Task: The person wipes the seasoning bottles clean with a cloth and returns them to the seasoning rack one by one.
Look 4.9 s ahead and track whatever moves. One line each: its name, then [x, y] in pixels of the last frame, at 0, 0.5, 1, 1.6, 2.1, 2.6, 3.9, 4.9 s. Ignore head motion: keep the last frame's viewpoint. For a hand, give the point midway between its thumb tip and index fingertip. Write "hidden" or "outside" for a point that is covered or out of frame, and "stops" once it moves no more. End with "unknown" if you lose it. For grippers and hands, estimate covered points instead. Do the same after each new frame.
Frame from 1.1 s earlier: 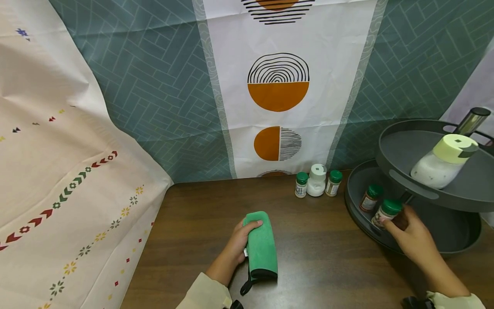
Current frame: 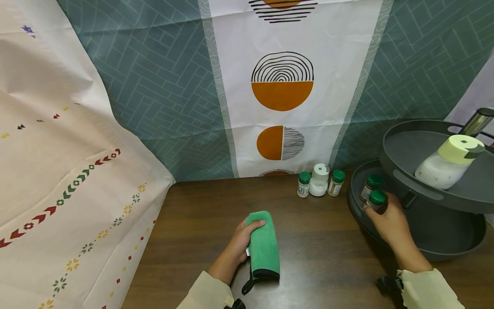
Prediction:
green cloth with black trim: [264, 246] [264, 246] [265, 246] [265, 246] [266, 246] [266, 246] [267, 237] [266, 237]
green-capped jar of pale seasoning: [303, 184] [303, 184] [303, 184] [303, 184] [300, 184] [299, 188] [300, 209] [300, 207]
left hand: [263, 221] [263, 220] [264, 220] [265, 220] [265, 220] [264, 220] [279, 211] [277, 212]
right hand: [373, 201] [370, 199] [317, 194] [305, 177] [302, 180] [301, 184] [289, 208] [289, 208]

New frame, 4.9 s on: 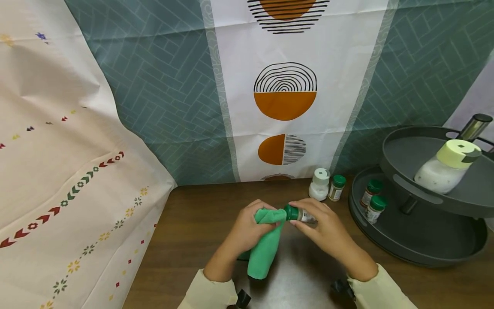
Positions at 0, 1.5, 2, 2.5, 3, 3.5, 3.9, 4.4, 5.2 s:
green cloth with black trim: [266, 244] [266, 246] [265, 239] [274, 232] [292, 251] [286, 244] [286, 244] [289, 254] [290, 256]
green-capped jar of pale seasoning: [299, 215] [298, 222] [294, 222] [296, 228] [311, 220] [304, 225] [304, 224] [310, 218] [311, 219]
left hand: [277, 218] [279, 220] [273, 212] [275, 207] [299, 231] [290, 220] [290, 221] [297, 234] [300, 236]
right hand: [289, 215] [286, 221] [284, 222] [290, 213] [308, 200] [301, 204] [300, 203] [309, 197] [310, 199]

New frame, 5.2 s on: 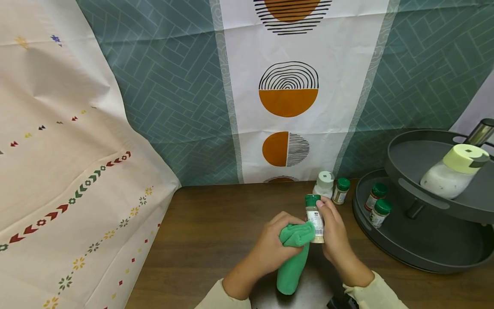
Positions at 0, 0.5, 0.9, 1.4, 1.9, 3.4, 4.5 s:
green cloth with black trim: [294, 256] [291, 249] [288, 244] [292, 258] [282, 238] [290, 253] [292, 258]
green-capped jar of pale seasoning: [315, 219] [309, 223] [306, 225] [312, 218] [302, 224] [311, 219] [313, 219]
left hand: [304, 236] [296, 225] [292, 220] [303, 237] [285, 214] [299, 232] [303, 236]
right hand: [314, 200] [304, 202] [301, 205] [311, 198] [297, 205] [309, 202] [309, 202]

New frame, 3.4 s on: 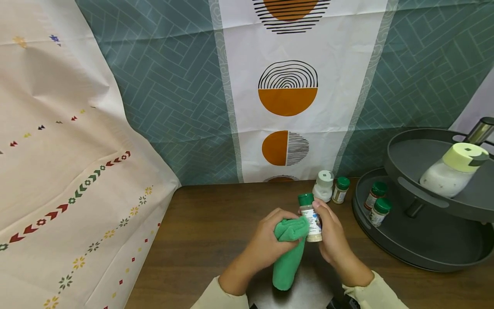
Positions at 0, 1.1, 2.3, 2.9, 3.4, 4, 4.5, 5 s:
green cloth with black trim: [289, 252] [291, 257] [293, 261] [285, 242] [294, 265] [293, 253] [289, 245] [286, 243]
green-capped jar of pale seasoning: [310, 218] [313, 218] [315, 217] [305, 224] [313, 215] [317, 203] stops
left hand: [299, 231] [302, 235] [306, 240] [289, 217] [308, 245] [301, 229] [289, 214] [286, 212]
right hand: [308, 201] [309, 201] [310, 200] [298, 207] [309, 199] [319, 193] stops

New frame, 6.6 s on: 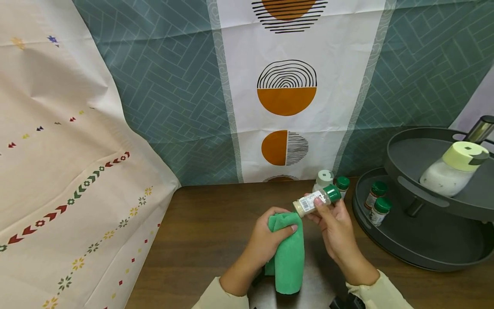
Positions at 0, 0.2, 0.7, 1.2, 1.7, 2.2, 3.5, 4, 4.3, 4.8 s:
green cloth with black trim: [288, 252] [288, 252] [284, 244] [286, 251] [286, 249] [283, 242] [265, 250] stops
green-capped jar of pale seasoning: [316, 201] [316, 201] [314, 204] [315, 202] [314, 202] [314, 201] [377, 216] [402, 221] [406, 225] [402, 230]
left hand: [293, 220] [292, 220] [284, 213] [290, 220] [289, 218] [283, 212] [265, 224] stops
right hand: [317, 194] [316, 195] [313, 198] [316, 196] [314, 197] [314, 193] [374, 215] [398, 220] [404, 225] [403, 230]

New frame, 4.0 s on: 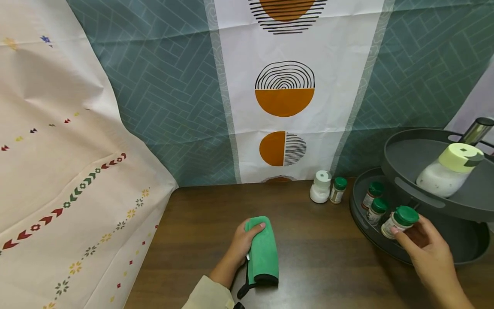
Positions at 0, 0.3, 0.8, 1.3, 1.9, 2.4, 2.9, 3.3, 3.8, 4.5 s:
green-capped spice jar: [376, 211] [376, 211] [376, 211] [373, 206] [369, 197] stops
green-capped jar of pale seasoning: [399, 221] [402, 225] [399, 231] [392, 225] [380, 213] stops
green-capped jar of reddish seasoning: [373, 194] [373, 194] [373, 194] [373, 189] [376, 180] stops
right hand: [395, 221] [401, 225] [400, 230] [391, 225] [380, 213] [384, 213] [375, 218] [351, 208] [342, 186] [340, 182]

